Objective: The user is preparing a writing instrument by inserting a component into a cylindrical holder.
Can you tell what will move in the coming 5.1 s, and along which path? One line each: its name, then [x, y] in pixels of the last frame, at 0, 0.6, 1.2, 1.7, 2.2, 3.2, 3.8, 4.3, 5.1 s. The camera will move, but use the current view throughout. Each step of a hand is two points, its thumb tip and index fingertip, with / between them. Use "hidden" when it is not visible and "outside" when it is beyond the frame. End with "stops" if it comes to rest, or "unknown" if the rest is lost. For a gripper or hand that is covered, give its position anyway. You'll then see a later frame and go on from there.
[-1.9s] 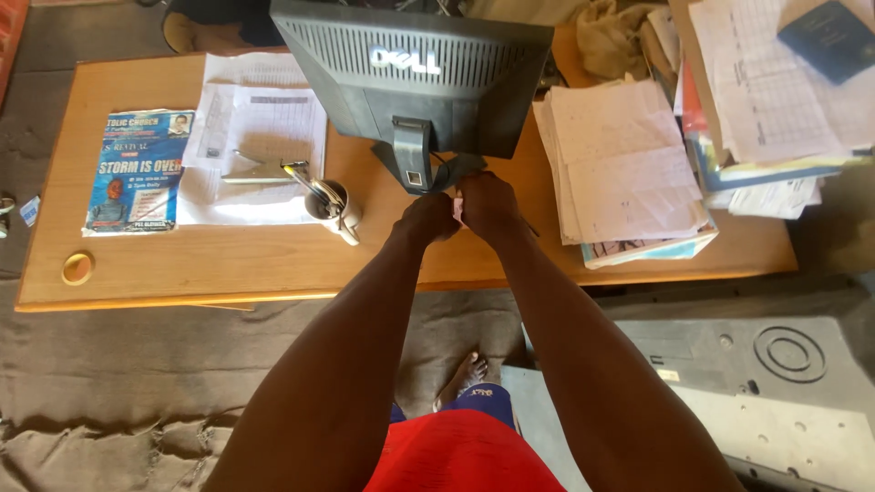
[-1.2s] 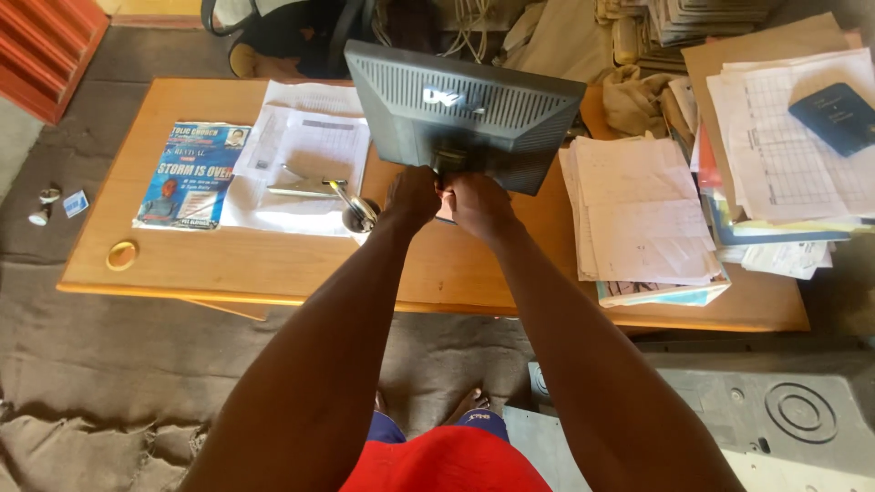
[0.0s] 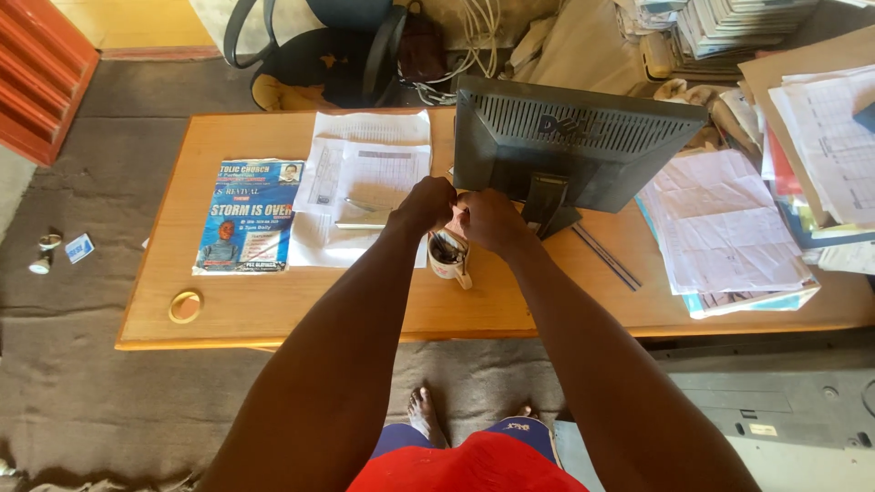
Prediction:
small pink eraser: [457, 213] [449, 225] [440, 234] [439, 230] [445, 232] [448, 235] hidden hidden hidden
white mug with pens: [447, 254] [447, 254] [447, 254] [447, 254] [447, 254] [447, 254] [447, 254] [451, 259] [474, 267]
left hand: [443, 211]/[455, 204] [434, 226]/[443, 220] [423, 222]/[434, 218] [427, 221]/[436, 221] [433, 226]/[432, 224] [435, 234]/[447, 225] [444, 229]/[444, 230] [459, 232]/[455, 233] [491, 240]/[491, 241]
right hand: [461, 217]/[455, 205] [452, 227]/[448, 220] [450, 225]/[451, 229] [445, 234]/[452, 238] [444, 240]/[452, 242] [434, 253]/[453, 219] [456, 248]/[460, 244] [465, 250]/[472, 245] [485, 259]/[495, 251]

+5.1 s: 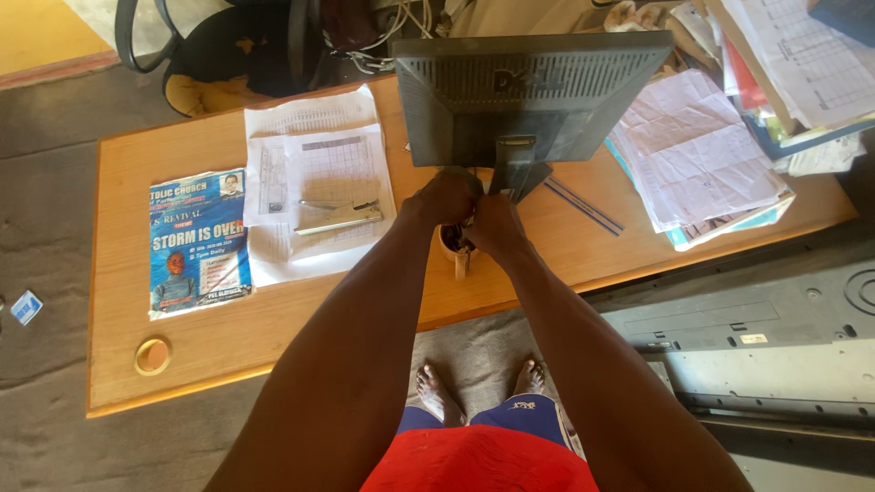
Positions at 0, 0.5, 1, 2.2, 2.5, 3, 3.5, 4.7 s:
white mug with pens: [457, 238] [483, 246] [506, 253] [532, 236] [574, 214] [673, 170] [824, 153] outside
left hand: [469, 204]/[469, 206] [493, 219]/[493, 218] [505, 230]/[502, 214] [527, 219]/[516, 211] [553, 205]/[566, 186] [633, 170]/[647, 133] [760, 151]/[787, 126] outside
right hand: [467, 227]/[476, 216] [495, 231]/[499, 224] [502, 243]/[517, 226] [522, 242]/[548, 199] [561, 224]/[589, 180] [650, 180]/[687, 134] [788, 170]/[840, 126] outside

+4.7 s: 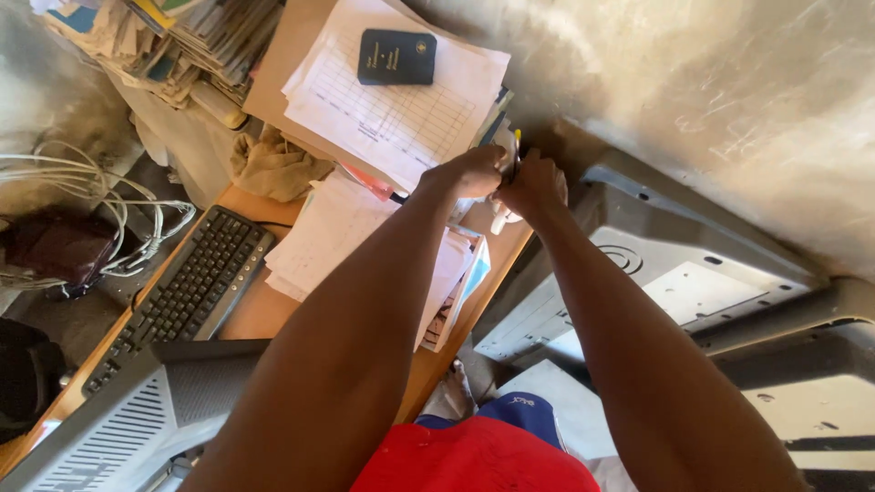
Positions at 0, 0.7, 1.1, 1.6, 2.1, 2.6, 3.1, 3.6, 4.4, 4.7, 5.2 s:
white mug with pens: [505, 191] [507, 208] [504, 252] stops
left hand: [487, 183]/[504, 169] [506, 173]/[509, 175] [543, 151]/[547, 169] [540, 260]/[538, 238] [501, 344]/[494, 300] [484, 375]/[478, 320] [525, 436]/[532, 367] outside/[583, 490] outside outside outside
right hand: [489, 200]/[525, 170] [503, 182]/[529, 168] [537, 162]/[534, 171] [566, 265]/[551, 238] [606, 344]/[587, 288] [578, 404]/[564, 341] outside/[609, 417] outside outside outside outside

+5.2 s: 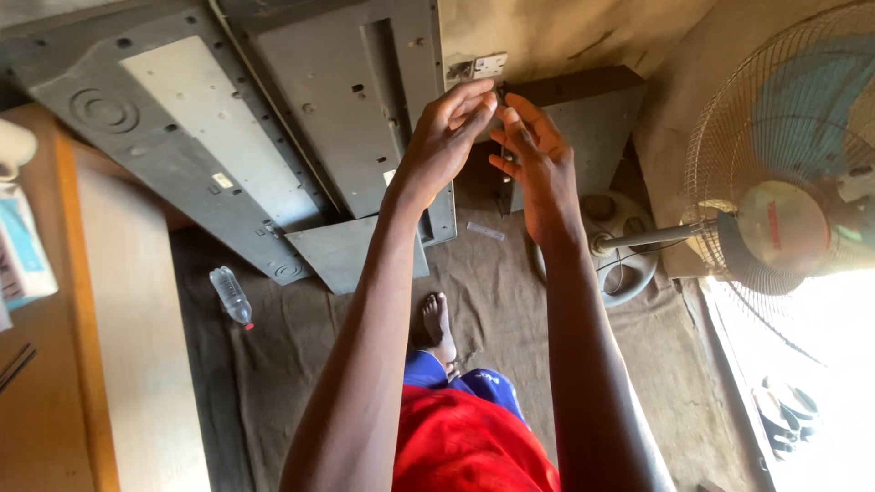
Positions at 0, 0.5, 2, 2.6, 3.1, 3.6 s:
short clear plastic ruler: [485, 231] [485, 231] [485, 231] [492, 233] [468, 232] [466, 225]
left hand: [493, 102]/[493, 83] [529, 98]/[522, 92] [514, 200]/[509, 193] [496, 236]/[492, 224] [479, 241]/[468, 224] [463, 217]/[469, 212]
right hand: [514, 118]/[509, 102] [555, 95]/[551, 85] [527, 193]/[529, 187] [507, 227]/[509, 220] [496, 235]/[494, 223] [488, 231]/[486, 222]

